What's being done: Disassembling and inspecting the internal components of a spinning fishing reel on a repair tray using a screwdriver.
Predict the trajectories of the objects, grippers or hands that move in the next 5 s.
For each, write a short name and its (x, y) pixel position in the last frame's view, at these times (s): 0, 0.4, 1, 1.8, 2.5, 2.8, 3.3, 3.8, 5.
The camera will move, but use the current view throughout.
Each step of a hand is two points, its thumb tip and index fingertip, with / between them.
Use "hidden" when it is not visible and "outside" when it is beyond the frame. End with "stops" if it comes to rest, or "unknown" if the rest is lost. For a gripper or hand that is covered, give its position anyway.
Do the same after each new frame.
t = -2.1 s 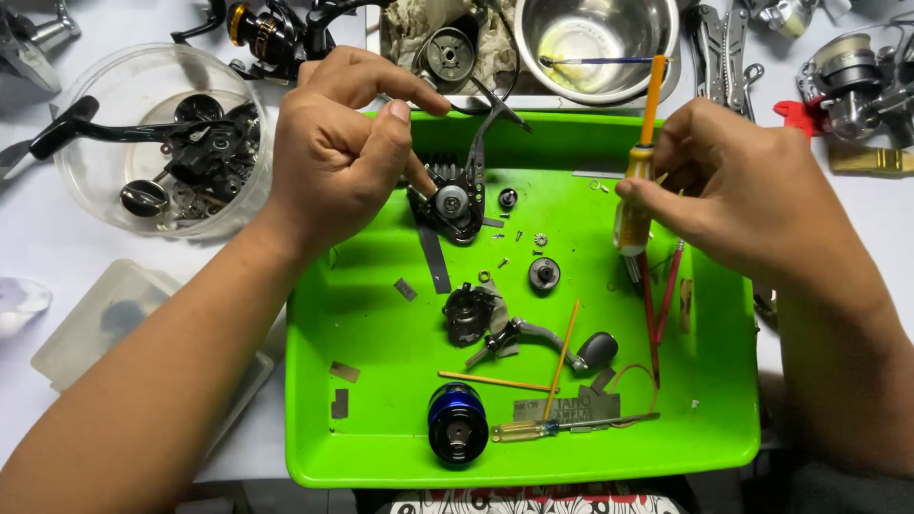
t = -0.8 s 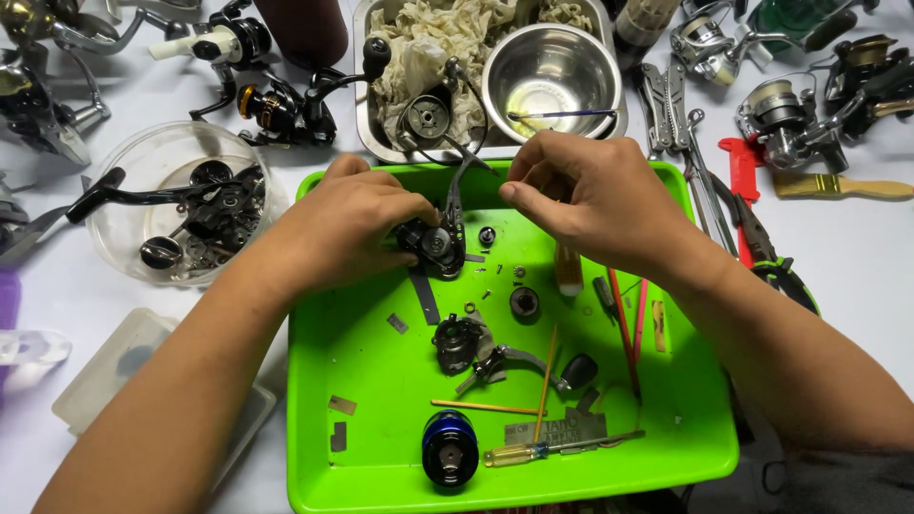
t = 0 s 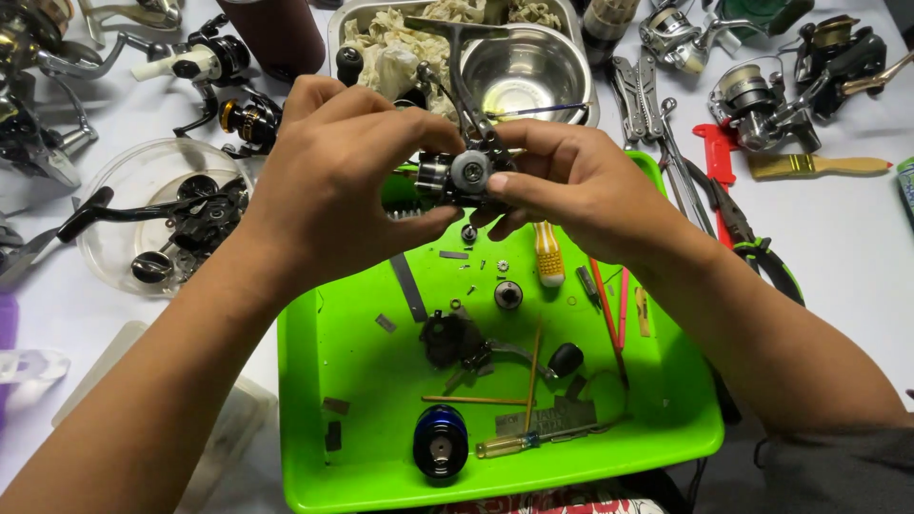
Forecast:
opened spinning reel body with shaft and gear: (474, 167) (520, 124) (478, 160) (487, 171) (471, 167) stops
left hand: (454, 204)/(447, 147) (459, 186)/(389, 57) (471, 206)/(472, 138) (480, 215)/(468, 158) stops
right hand: (492, 189)/(467, 145) (545, 145)/(516, 114) (511, 166)/(494, 81) (516, 132)/(500, 114) (495, 176)/(491, 153) (496, 176)/(495, 160) (495, 176)/(491, 163) stops

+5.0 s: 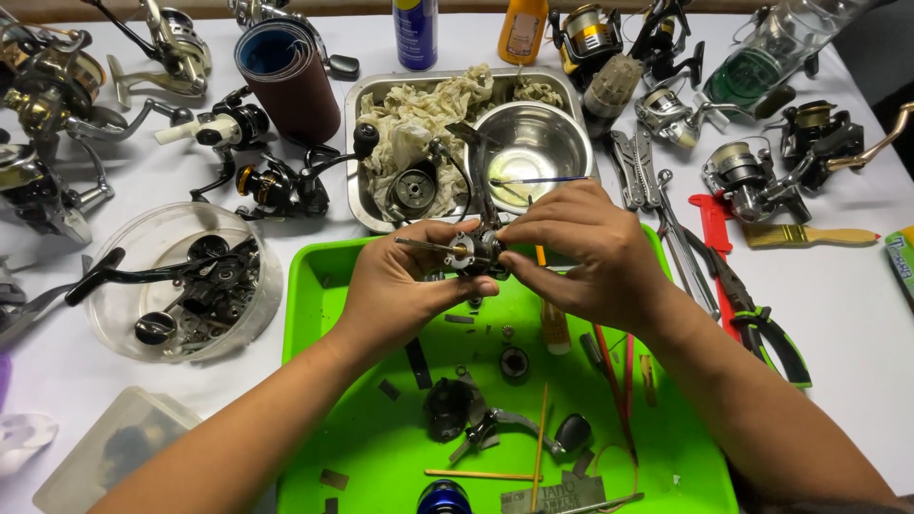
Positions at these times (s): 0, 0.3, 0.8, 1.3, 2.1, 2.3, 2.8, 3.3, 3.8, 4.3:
right hand: (505, 253)/(497, 242) (502, 255)/(499, 239) (508, 262)/(507, 250) (523, 242)/(514, 231) (512, 254)/(501, 240) (510, 254)/(502, 239) (507, 256)/(499, 247) (509, 251)/(506, 241) stops

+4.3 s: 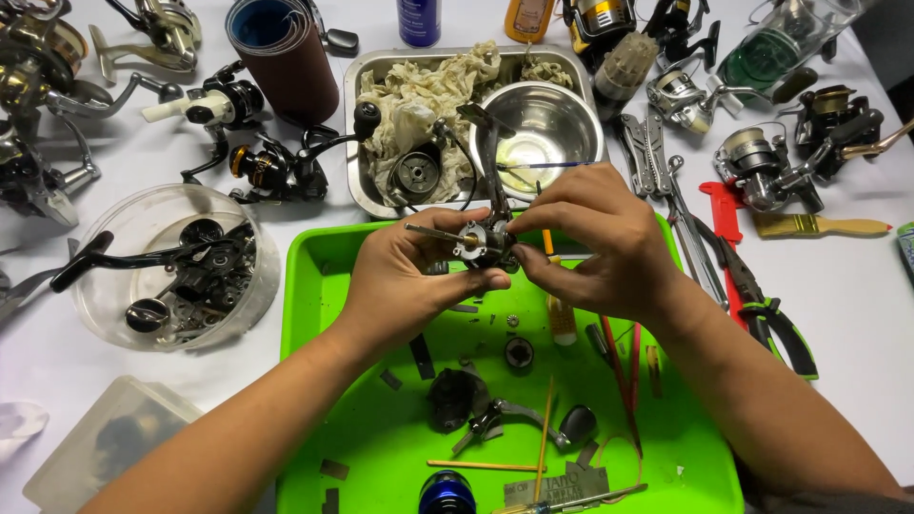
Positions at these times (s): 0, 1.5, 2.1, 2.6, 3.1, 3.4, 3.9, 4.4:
left hand: (504, 287)/(489, 216) (503, 272)/(492, 232) (497, 269)/(483, 226) (491, 277)/(475, 215) (493, 278)/(481, 218) (493, 278)/(481, 217) (488, 283)/(480, 231) (486, 283)/(485, 231)
right hand: (515, 241)/(515, 230) (510, 241)/(508, 232) (506, 241)/(507, 226) (506, 258)/(509, 218) (507, 269)/(510, 220) (509, 269)/(515, 222) (508, 292)/(510, 224) (507, 292)/(528, 235)

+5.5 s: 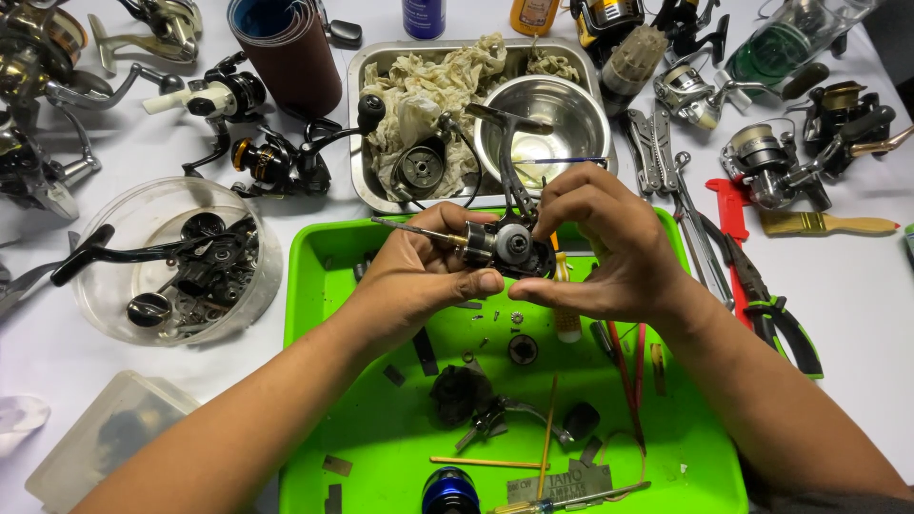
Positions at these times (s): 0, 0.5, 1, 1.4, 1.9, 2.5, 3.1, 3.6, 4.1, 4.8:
opened spinning reel body with shaft and gear: (514, 243) (516, 243) (513, 239) (514, 238) (538, 278) (557, 262) (551, 269) (551, 273) stops
left hand: (495, 280)/(490, 231) (496, 284)/(491, 235) (496, 280)/(489, 226) (498, 280)/(495, 219) (523, 323)/(524, 256) (475, 248)/(473, 219) (501, 265)/(487, 266) (498, 265)/(483, 270) (496, 265)/(484, 275) (499, 266)/(490, 276)
right hand: (512, 290)/(541, 233) (516, 291)/(519, 213) (521, 299)/(543, 200) (551, 201)/(527, 170) (544, 211)/(533, 204) (549, 197)/(531, 186) (535, 206)/(520, 198) (533, 211)/(517, 201) (534, 213)/(517, 209) (533, 213)/(517, 208)

